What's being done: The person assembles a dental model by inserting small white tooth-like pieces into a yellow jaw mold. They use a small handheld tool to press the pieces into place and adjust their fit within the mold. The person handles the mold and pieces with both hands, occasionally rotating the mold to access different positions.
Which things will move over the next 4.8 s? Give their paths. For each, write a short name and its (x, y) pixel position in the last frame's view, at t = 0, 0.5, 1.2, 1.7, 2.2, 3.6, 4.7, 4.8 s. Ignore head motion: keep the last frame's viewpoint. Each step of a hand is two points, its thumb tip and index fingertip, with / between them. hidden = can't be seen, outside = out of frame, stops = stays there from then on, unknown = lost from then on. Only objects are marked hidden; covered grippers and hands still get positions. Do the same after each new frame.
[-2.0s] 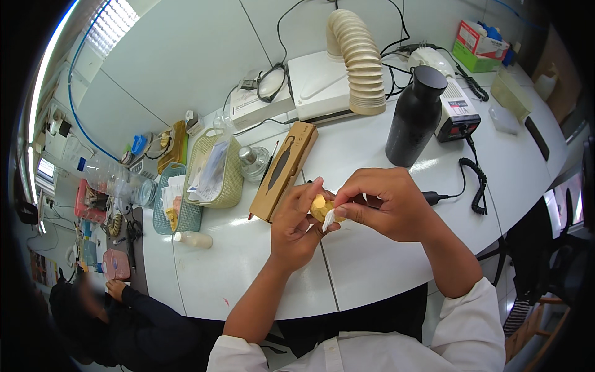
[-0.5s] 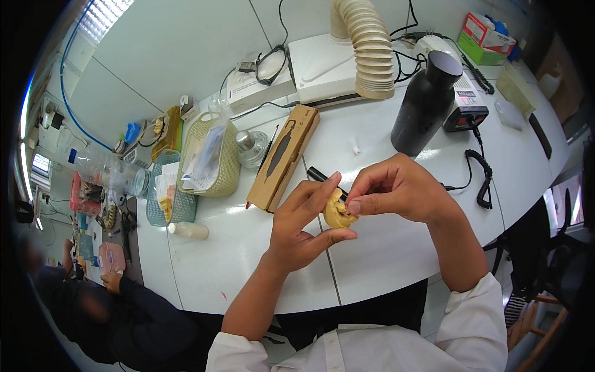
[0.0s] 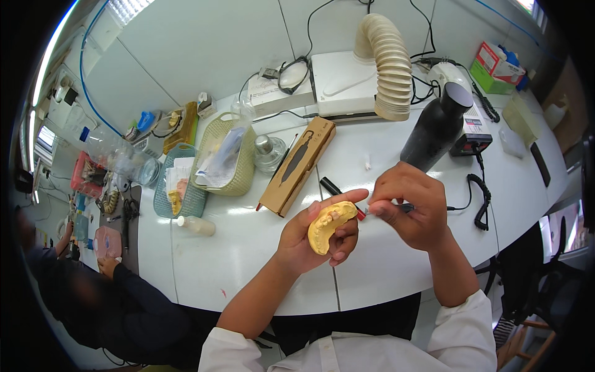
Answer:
yellow dental jaw mold: (326, 224) (329, 231) (334, 230) (332, 230) (326, 221) (341, 211) (344, 229) (338, 228)
small ivory tooth piece: (335, 216) (343, 220) hidden hidden (329, 207) hidden (383, 217) (377, 218)
left hand: (310, 200)/(363, 194) (324, 202)/(360, 206) (325, 199)/(357, 201) (323, 199)/(358, 201) (313, 197)/(352, 199) (352, 225)/(335, 209) (331, 242)/(329, 224) (328, 240)/(327, 224)
right hand: (372, 204)/(375, 201) (354, 224)/(356, 214) (359, 220)/(358, 211) (357, 222)/(355, 210) (357, 219)/(353, 197) (357, 225)/(356, 213) (385, 227)/(375, 214) (380, 226)/(369, 215)

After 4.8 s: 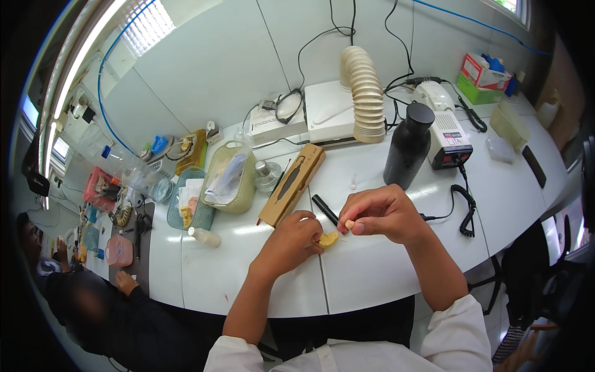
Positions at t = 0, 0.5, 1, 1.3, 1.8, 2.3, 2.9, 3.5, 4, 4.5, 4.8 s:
small ivory tooth piece: (350, 224) (323, 228) (311, 230) (313, 235) (326, 235) stops
black corded rotary handpiece: (424, 218) (424, 218) (380, 224) (390, 205) (345, 222) (345, 227) stops
left hand: (320, 251)/(317, 236) (322, 236)/(324, 219) (309, 239)/(310, 228) (311, 239)/(303, 231) (322, 243)/(317, 236) (321, 244)/(321, 235) (323, 246)/(320, 240) stops
right hand: (352, 231)/(343, 222) (328, 231)/(324, 228) (376, 230)/(377, 210) (386, 217)/(388, 200) (330, 244)/(345, 225) (333, 239)/(354, 229) (335, 240)/(353, 229) stops

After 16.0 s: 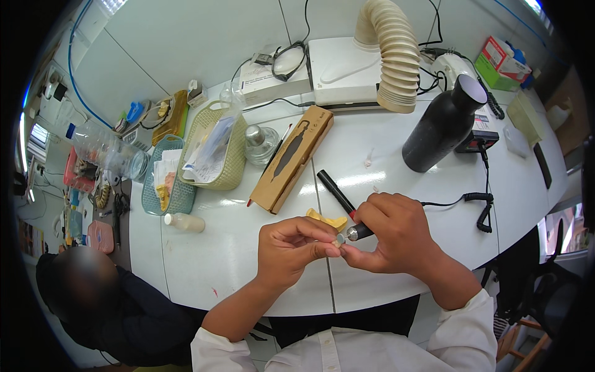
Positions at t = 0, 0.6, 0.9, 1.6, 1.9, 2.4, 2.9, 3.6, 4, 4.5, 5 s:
left hand: (337, 253)/(327, 241) (338, 254)/(330, 242) (337, 254)/(328, 243) (338, 255)/(328, 245) (338, 254)/(330, 243) (333, 245)/(327, 239) (333, 248)/(336, 236) (336, 249)/(334, 240) (335, 249)/(333, 241) (336, 251)/(335, 238) (337, 250)/(337, 234)

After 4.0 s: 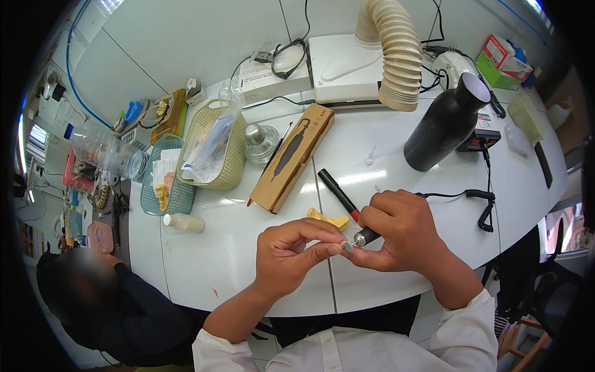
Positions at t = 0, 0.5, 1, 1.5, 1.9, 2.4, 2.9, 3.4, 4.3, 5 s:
left hand: (337, 250)/(335, 241) (338, 251)/(337, 238) (338, 251)/(339, 234) (339, 251)/(337, 235) (339, 250)/(336, 235) (335, 247)/(339, 232) (336, 246)/(340, 233) (336, 244)/(341, 233) (336, 239)/(341, 235) (334, 238)/(340, 234)

